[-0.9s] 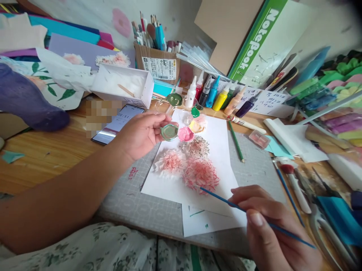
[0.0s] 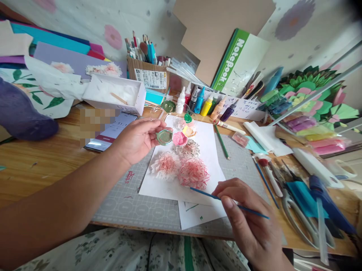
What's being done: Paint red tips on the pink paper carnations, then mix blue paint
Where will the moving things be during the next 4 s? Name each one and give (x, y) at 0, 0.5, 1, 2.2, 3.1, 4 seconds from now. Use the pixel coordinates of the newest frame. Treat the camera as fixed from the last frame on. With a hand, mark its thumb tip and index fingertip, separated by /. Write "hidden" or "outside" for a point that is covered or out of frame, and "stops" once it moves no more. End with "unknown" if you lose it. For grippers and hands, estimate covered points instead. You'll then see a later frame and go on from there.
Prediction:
clear flower-shaped paint palette: (175, 124) (175, 123) (174, 125) (174, 123) (174, 122) (170, 117)
thin blue paintbrush: (228, 202) (228, 196) (227, 197) (225, 198) (256, 178) (256, 171)
left hand: (162, 123)/(164, 124) (163, 123)/(165, 125) (162, 123)/(164, 124) (161, 123)/(163, 124) (160, 121)/(163, 122) (156, 109)/(159, 109)
right hand: (226, 199)/(221, 208) (224, 193)/(218, 197) (224, 193)/(215, 196) (219, 196)/(213, 199) (272, 182)/(270, 182) (280, 164)/(268, 175)

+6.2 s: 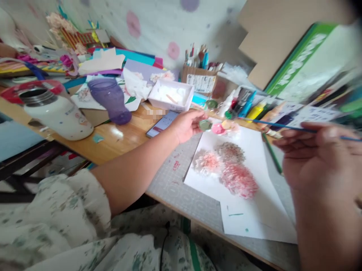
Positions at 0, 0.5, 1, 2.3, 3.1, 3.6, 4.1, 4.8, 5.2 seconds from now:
clear flower-shaped paint palette: (217, 117) (209, 119) (214, 121) (212, 124) (213, 123) (211, 123) (211, 124) (211, 128) (211, 135)
thin blue paintbrush: hidden (298, 137) (302, 133) (306, 119) (283, 128) (314, 117) (299, 126) (299, 125) (289, 124)
left hand: (203, 114)/(204, 115) (197, 116)/(200, 116) (201, 118)/(204, 119) (202, 121)/(204, 121) (204, 119)/(202, 121) (202, 121)/(203, 121) (203, 120)/(201, 123) (202, 120)/(202, 124) (203, 124)/(202, 131)

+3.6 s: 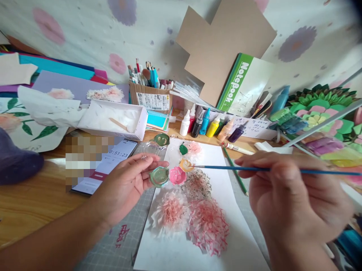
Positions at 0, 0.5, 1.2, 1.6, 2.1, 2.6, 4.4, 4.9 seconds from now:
clear flower-shaped paint palette: (169, 160) (169, 160) (170, 165) (172, 174) (174, 181) (174, 181) (165, 159) (167, 162)
thin blue paintbrush: (274, 170) (260, 178) (260, 174) (249, 172) (242, 178) (240, 180) hidden (233, 196)
left hand: (157, 159)/(158, 158) (158, 158)/(158, 159) (157, 156)/(159, 161) (159, 161)/(161, 168) (164, 166)/(166, 176) (164, 167)/(167, 176) (148, 150)/(153, 155) (149, 153)/(155, 158)
right hand: (283, 166)/(265, 168) (262, 179)/(254, 180) (249, 171)/(242, 169) (242, 171)/(237, 165) (230, 177)/(221, 174) (228, 177)/(220, 175) unknown

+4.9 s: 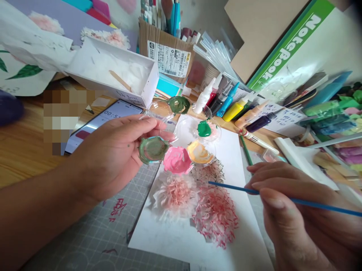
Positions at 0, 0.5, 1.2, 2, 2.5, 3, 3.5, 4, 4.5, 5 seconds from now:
thin blue paintbrush: (284, 198) (285, 200) (283, 204) (279, 199) (282, 201) (266, 197) (256, 198) (252, 197) (283, 200) (267, 192)
right hand: (253, 187)/(253, 197) (254, 191)/(251, 198) (255, 198)/(250, 202) (245, 193)/(243, 198) (243, 191)/(242, 197) (240, 189)/(237, 197) (226, 193)/(228, 200) (223, 190)/(224, 191) (241, 191)/(239, 197) (238, 186)/(241, 195)

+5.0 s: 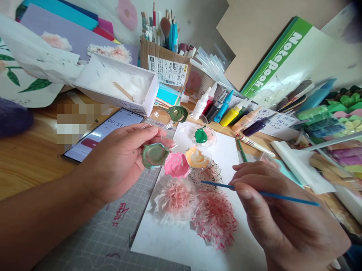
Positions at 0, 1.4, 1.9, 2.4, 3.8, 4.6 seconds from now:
clear flower-shaped paint palette: (178, 141) (179, 142) (179, 142) (186, 163) (181, 150) (181, 149)
thin blue paintbrush: (258, 193) (260, 195) (262, 193) (329, 200) (269, 190) (281, 198)
left hand: (160, 129)/(163, 134) (162, 130)/(164, 135) (162, 130)/(164, 134) (174, 143)/(174, 155) (168, 134)/(169, 140) (168, 134)/(169, 141)
right hand: (233, 188)/(236, 196) (239, 190)/(240, 201) (244, 191)/(246, 204) (303, 204)/(308, 191) (252, 189)/(251, 194) (255, 193)/(257, 200)

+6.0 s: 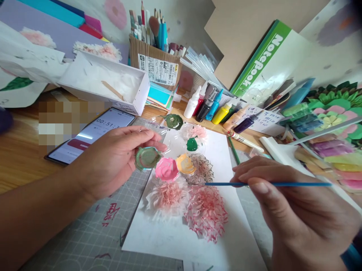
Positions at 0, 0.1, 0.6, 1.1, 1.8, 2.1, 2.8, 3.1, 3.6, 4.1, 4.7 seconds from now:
clear flower-shaped paint palette: (170, 147) (170, 147) (169, 146) (168, 145) (167, 143) (165, 142) (168, 145) (169, 148) (163, 143) (147, 115) (160, 136)
thin blue paintbrush: (265, 184) (275, 182) (271, 181) (280, 173) (272, 167) (266, 169) (267, 174) (291, 166) (286, 156) (276, 141) (252, 158)
left hand: (159, 132)/(158, 138) (158, 132)/(158, 138) (157, 131)/(158, 138) (156, 132)/(157, 138) (156, 134)/(155, 136) (155, 132)/(154, 132) (163, 136)/(158, 136) (162, 134)/(157, 141) (154, 132)/(153, 133) (140, 110)/(136, 112) (154, 127)/(152, 129)
right hand: (244, 182)/(244, 188) (254, 180)/(255, 188) (250, 181)/(250, 187) (264, 171)/(261, 181) (264, 162)/(254, 172) (264, 162)/(254, 175) (271, 165)/(257, 182) (308, 157)/(286, 158) (328, 141)/(298, 151) (301, 140)/(286, 145) (277, 139)/(263, 149)

